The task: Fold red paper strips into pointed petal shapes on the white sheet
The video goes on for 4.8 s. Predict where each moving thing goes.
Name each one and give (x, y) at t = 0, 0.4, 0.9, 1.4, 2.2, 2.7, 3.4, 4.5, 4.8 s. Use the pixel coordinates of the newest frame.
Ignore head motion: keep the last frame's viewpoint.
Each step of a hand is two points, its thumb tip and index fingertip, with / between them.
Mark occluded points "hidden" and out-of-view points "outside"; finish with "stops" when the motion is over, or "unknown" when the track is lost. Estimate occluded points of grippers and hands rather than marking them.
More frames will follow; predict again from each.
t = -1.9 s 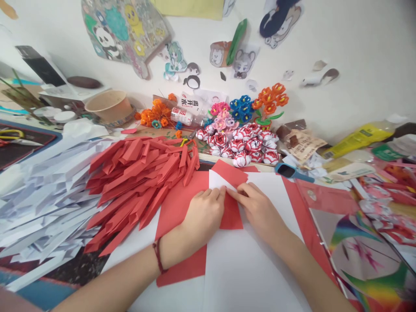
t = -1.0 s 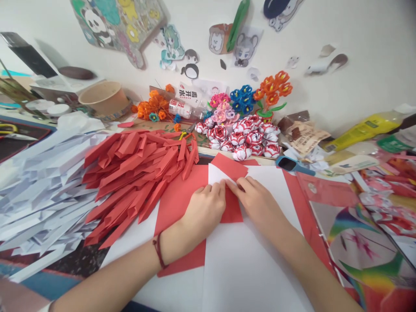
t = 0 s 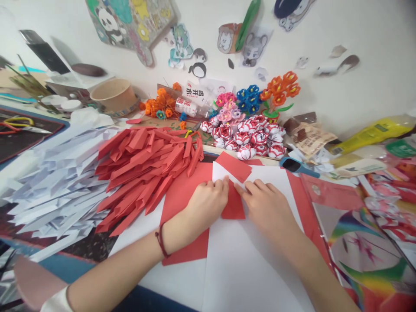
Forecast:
small folded red paper petal: (233, 202) (234, 201) (232, 201) (230, 204) (233, 173) (236, 207) (233, 205) (237, 205) (237, 206)
left hand: (215, 194)/(227, 178) (217, 195)/(219, 193) (222, 179)/(214, 188) (230, 181)/(224, 191) (224, 165)/(217, 175) (234, 187)/(224, 193) (224, 189)/(224, 190) (228, 191)/(237, 187) (229, 193)/(238, 188)
right hand: (249, 196)/(236, 187) (249, 197)/(237, 187) (248, 197)/(240, 197) (239, 188)/(241, 194) (240, 187)/(243, 185) (241, 183)/(240, 188) (241, 190)/(240, 194) (245, 188)/(243, 192) (248, 191)/(242, 183)

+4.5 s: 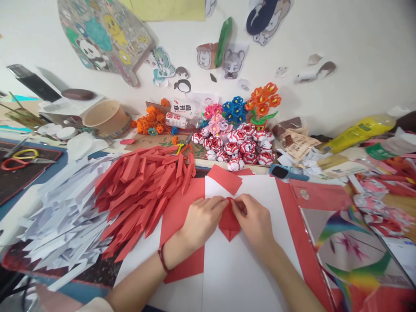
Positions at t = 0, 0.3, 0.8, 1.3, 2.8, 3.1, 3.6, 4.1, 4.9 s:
left hand: (219, 208)/(228, 203) (221, 210)/(229, 203) (214, 209)/(226, 191) (214, 211)/(228, 193) (217, 214)/(230, 198) stops
right hand: (235, 202)/(235, 206) (238, 206)/(233, 197) (239, 213)/(231, 199) (240, 217)/(232, 199) (241, 219)/(230, 201) stops

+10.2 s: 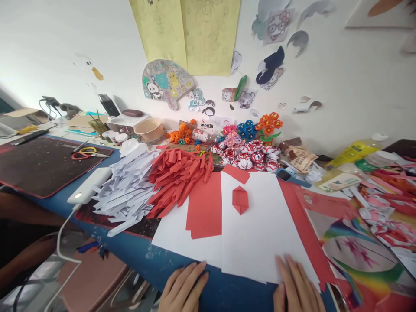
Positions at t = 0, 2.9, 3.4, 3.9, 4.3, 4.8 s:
left hand: (193, 286)/(208, 275) (212, 253)/(224, 238) (214, 253)/(224, 237) (215, 254)/(225, 241) (220, 233)/(232, 226) (232, 187)/(231, 189)

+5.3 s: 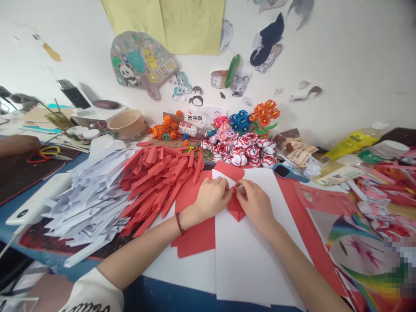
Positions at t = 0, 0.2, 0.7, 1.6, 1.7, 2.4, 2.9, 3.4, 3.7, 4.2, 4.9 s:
small folded red paper petal: (236, 205) (235, 207) (235, 195) (235, 196) (235, 196) (235, 199) (235, 200) (236, 201) stops
left hand: (230, 189)/(226, 191) (229, 191)/(228, 193) (230, 190)/(229, 188) (226, 194)/(230, 189) (224, 195)/(230, 190) (227, 193)/(228, 192) (227, 190)/(233, 192) (230, 196)/(231, 197) (228, 197)/(227, 199) (230, 199)/(227, 203) (230, 199)/(226, 203)
right hand: (240, 190)/(236, 187) (240, 191)/(235, 188) (245, 189)/(243, 191) (245, 191)/(243, 191) (245, 192)/(243, 191) (244, 197)/(241, 194) (245, 195)/(240, 195) (245, 196)/(240, 198) (245, 198)/(241, 201) (245, 200)/(243, 207) (246, 201)/(242, 206)

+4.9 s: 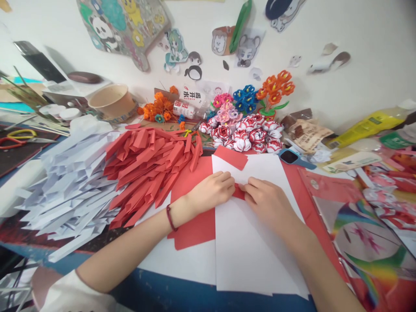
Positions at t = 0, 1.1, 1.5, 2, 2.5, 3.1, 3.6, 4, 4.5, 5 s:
small folded red paper petal: (239, 192) (236, 191) (235, 190) (234, 191) (236, 190) (240, 187) (238, 184) stops
left hand: (231, 188)/(228, 191) (227, 191)/(230, 189) (225, 189)/(234, 186) (225, 189)/(237, 183) (224, 189)/(231, 183) (223, 187)/(224, 189) (219, 186)/(221, 188) (225, 181)/(224, 185) stops
right hand: (249, 190)/(245, 195) (243, 191)/(242, 192) (244, 189)/(247, 196) (239, 189)/(237, 189) (247, 187)/(247, 193) (252, 183)/(250, 181) (248, 190)/(248, 194) (248, 188)/(248, 192) stops

